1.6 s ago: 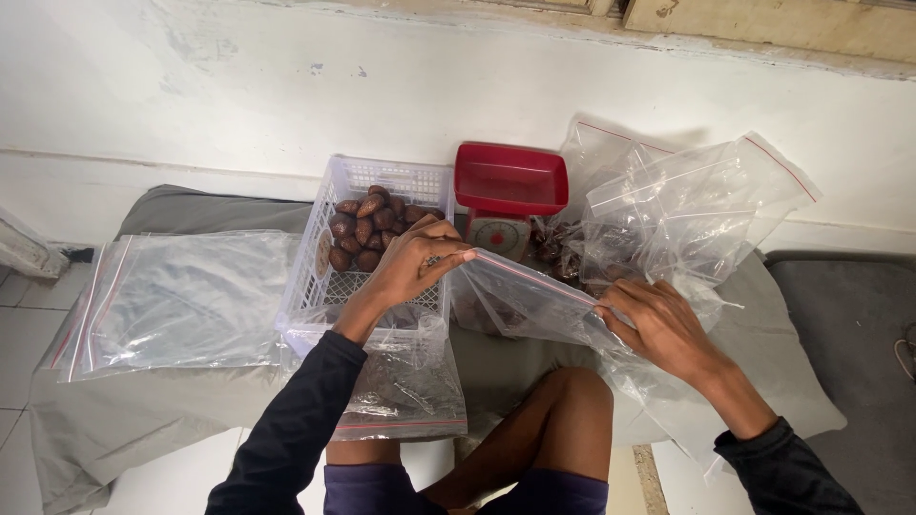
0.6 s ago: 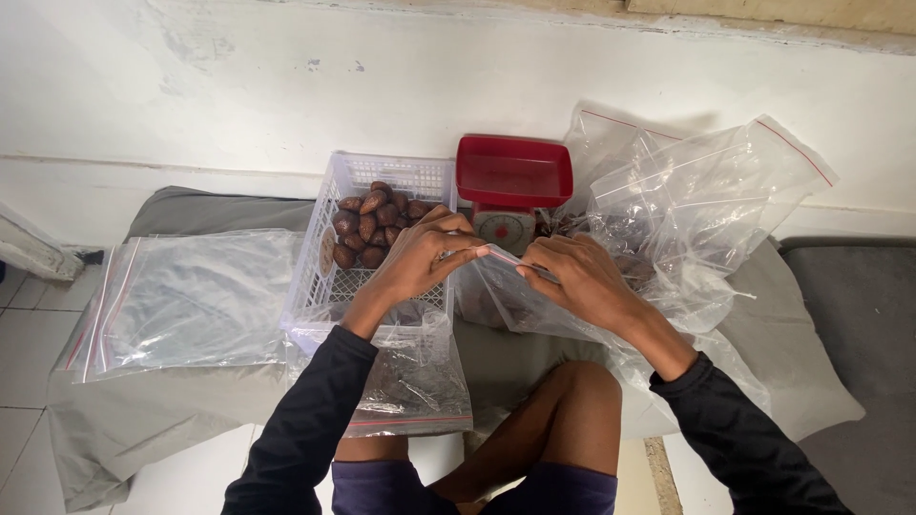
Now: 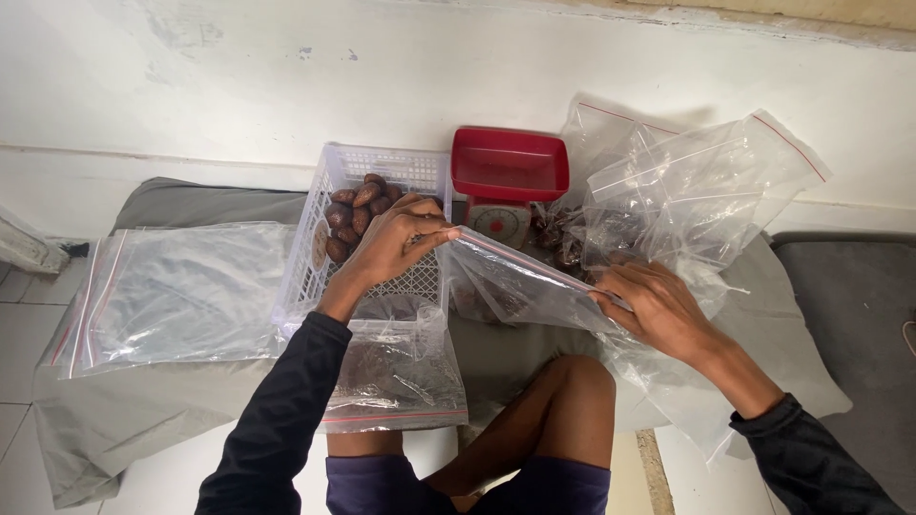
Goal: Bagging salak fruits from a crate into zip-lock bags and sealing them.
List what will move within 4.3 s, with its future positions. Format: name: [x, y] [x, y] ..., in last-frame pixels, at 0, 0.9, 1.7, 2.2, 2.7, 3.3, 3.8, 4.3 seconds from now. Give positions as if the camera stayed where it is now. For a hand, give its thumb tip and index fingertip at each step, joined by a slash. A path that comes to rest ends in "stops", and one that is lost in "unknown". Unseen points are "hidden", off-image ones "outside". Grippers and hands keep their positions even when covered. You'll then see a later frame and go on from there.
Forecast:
clear zip-lock bag of salak: [518, 286] [523, 285] [522, 284] [524, 284] [527, 309] stops
left hand: [454, 233]/[462, 233] [450, 228]/[450, 233] [445, 229]/[453, 235] [435, 239]/[447, 234] [482, 253]/[487, 250] [475, 250]/[486, 255] [483, 251]/[484, 256] [489, 250]/[477, 260]
right hand: [600, 294]/[610, 300] [634, 312]/[643, 324] [640, 310]/[649, 323] [625, 293]/[628, 303] [502, 267]/[498, 244] [494, 257]/[496, 257] [493, 257]/[497, 264] [496, 249]/[500, 261]

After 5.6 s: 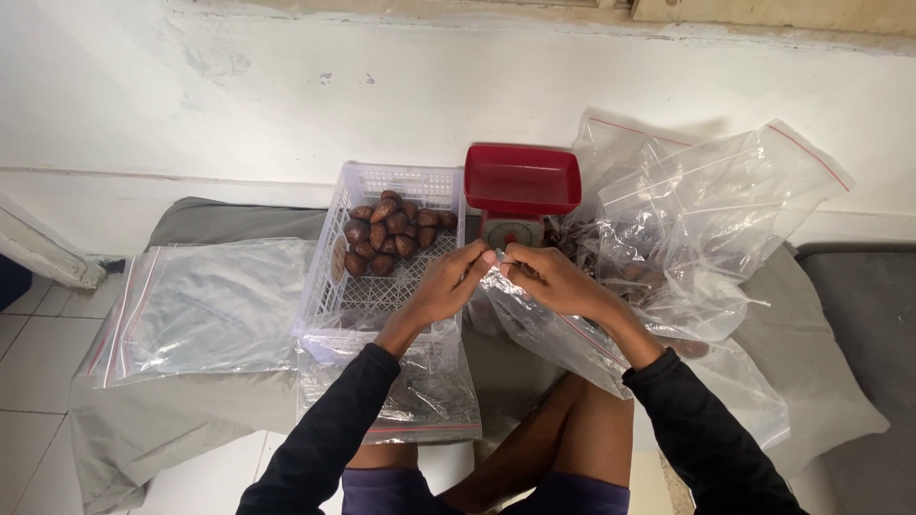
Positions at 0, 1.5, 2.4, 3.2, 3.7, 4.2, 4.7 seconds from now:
right hand: [507, 266]/[508, 279] [501, 258]/[502, 271] [493, 260]/[490, 274] [494, 275]/[503, 289] [508, 274]/[508, 291] [499, 263]/[509, 281] [497, 265]/[500, 276]

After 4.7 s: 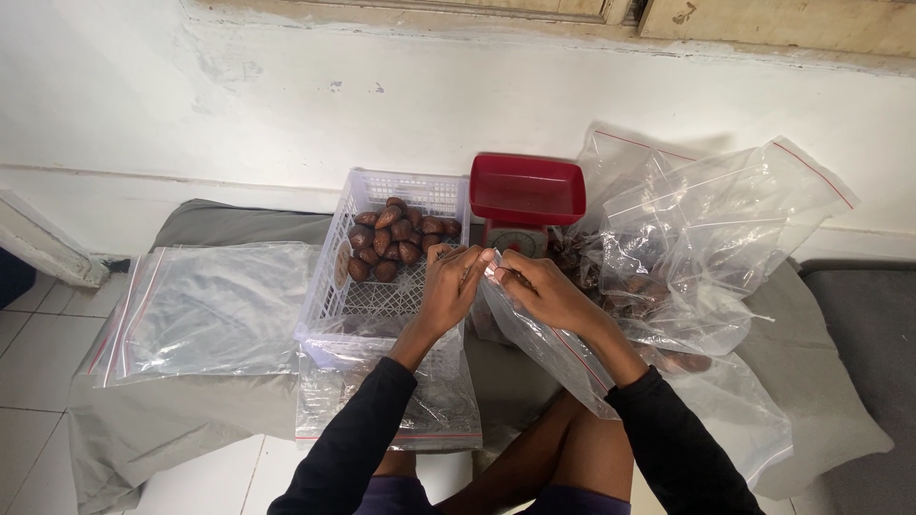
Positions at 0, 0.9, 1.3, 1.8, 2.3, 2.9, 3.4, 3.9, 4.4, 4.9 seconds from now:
left hand: [489, 254]/[488, 271] [488, 264]/[488, 263] [487, 261]/[492, 262] [489, 259]/[480, 285] [488, 261]/[480, 280] [480, 253]/[468, 271] [492, 261]/[478, 275] stops
right hand: [501, 276]/[504, 287] [499, 268]/[500, 272] [493, 264]/[495, 274] [492, 269]/[487, 284] [487, 273]/[494, 292] [492, 274]/[498, 292] [486, 270]/[501, 291] [489, 278]/[502, 301] [511, 293]/[526, 317] [538, 318]/[552, 324]

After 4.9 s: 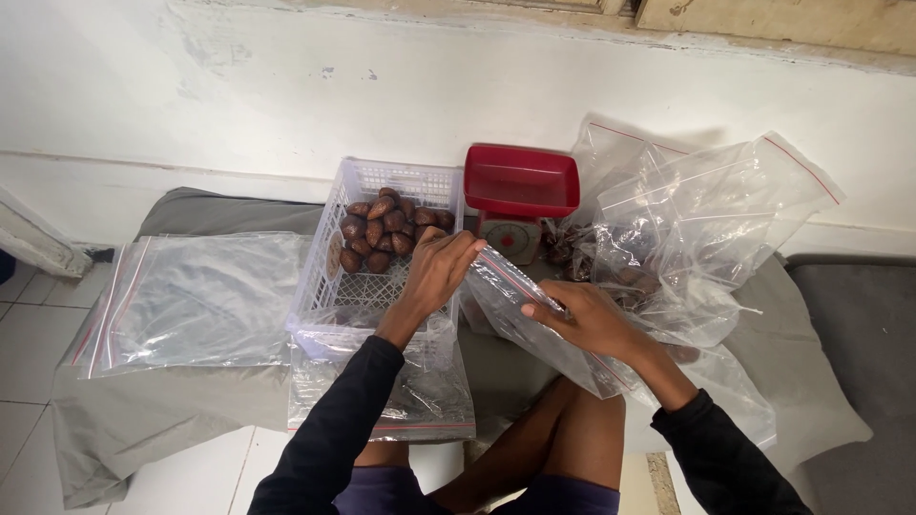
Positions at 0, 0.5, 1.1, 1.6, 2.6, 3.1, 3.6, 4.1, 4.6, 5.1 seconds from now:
left hand: [483, 245]/[469, 258] [494, 258]/[482, 271] [466, 245]/[452, 262] [477, 252]/[466, 264] [499, 250]/[481, 264] [473, 231]/[461, 245] [475, 234]/[465, 248] [488, 240]/[479, 257] [492, 237]/[473, 257] [483, 226]/[464, 249]
right hand: [530, 308]/[544, 314] [495, 271]/[500, 278] [530, 315]/[543, 334] [511, 296]/[520, 302] [510, 278]/[515, 299] [537, 305]/[551, 328] [563, 335]/[575, 336] [497, 263]/[509, 279] [522, 280]/[536, 303] [599, 346]/[614, 363]

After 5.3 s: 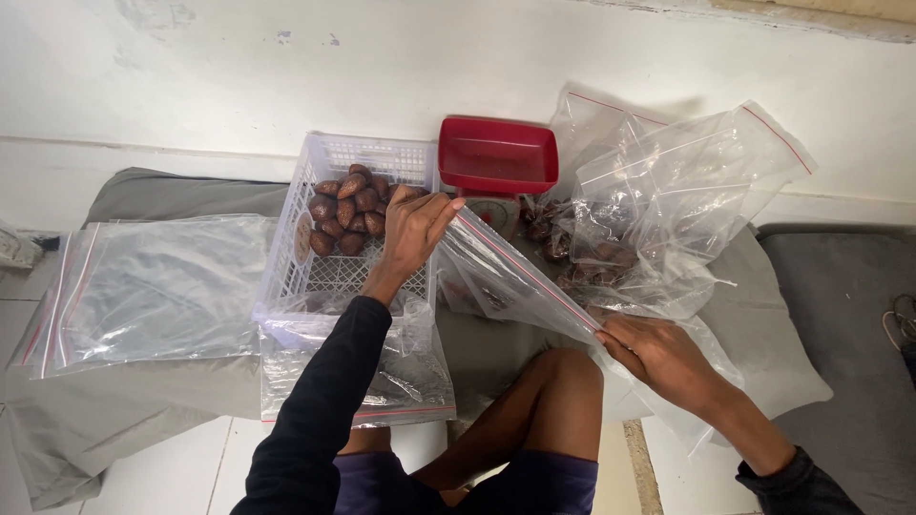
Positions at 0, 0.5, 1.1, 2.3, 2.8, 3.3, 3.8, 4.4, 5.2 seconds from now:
clear zip-lock bag of salak: [501, 279] [508, 276] [516, 273] [391, 150] [334, 173] [351, 209] [347, 278] [350, 335] [353, 331]
left hand: [464, 200]/[443, 222] [456, 198]/[438, 220] [445, 217]/[472, 219] outside [182, 55]/[191, 59] [229, 128]/[236, 125] [213, 244]/[231, 238] [242, 391]/[254, 391] [377, 353]/[363, 302]
right hand: [601, 338]/[618, 355] [618, 333]/[630, 349] [641, 275]/[636, 282] [579, 56]/[569, 72] [468, 112]/[460, 121] [468, 145]/[459, 152] [448, 245]/[448, 258] [421, 392]/[438, 391] [367, 350]/[370, 297]

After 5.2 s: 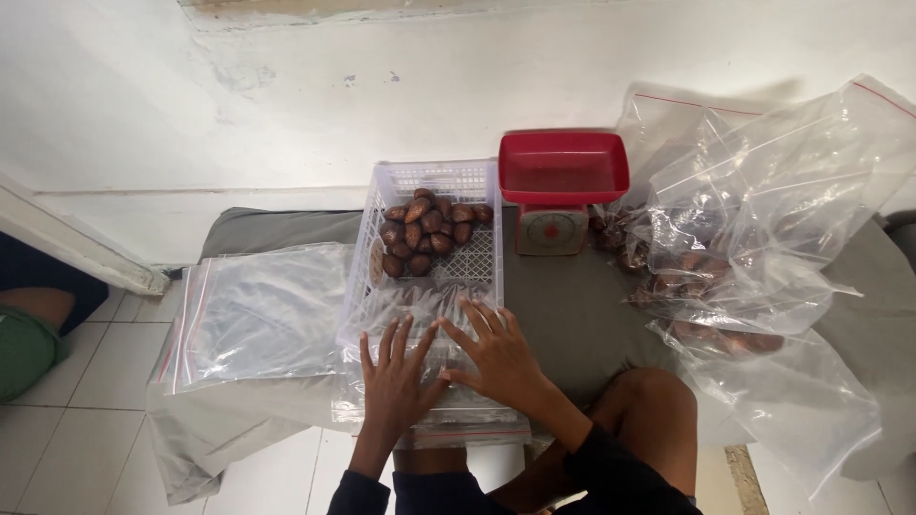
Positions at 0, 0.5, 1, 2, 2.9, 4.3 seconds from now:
brown salak fruit: [441, 243] [441, 243] [441, 243] [449, 228] [451, 229] [531, 137]
left hand: [450, 373]/[434, 324] [454, 376]/[435, 327] [452, 290]/[439, 283] [460, 302]/[449, 291] [456, 295]/[448, 286] [376, 254]/[363, 233]
right hand: [441, 372]/[440, 319] [459, 368]/[446, 332] [461, 368]/[448, 342] [449, 253]/[446, 232] [440, 253]/[445, 232] [529, 157]/[544, 133]

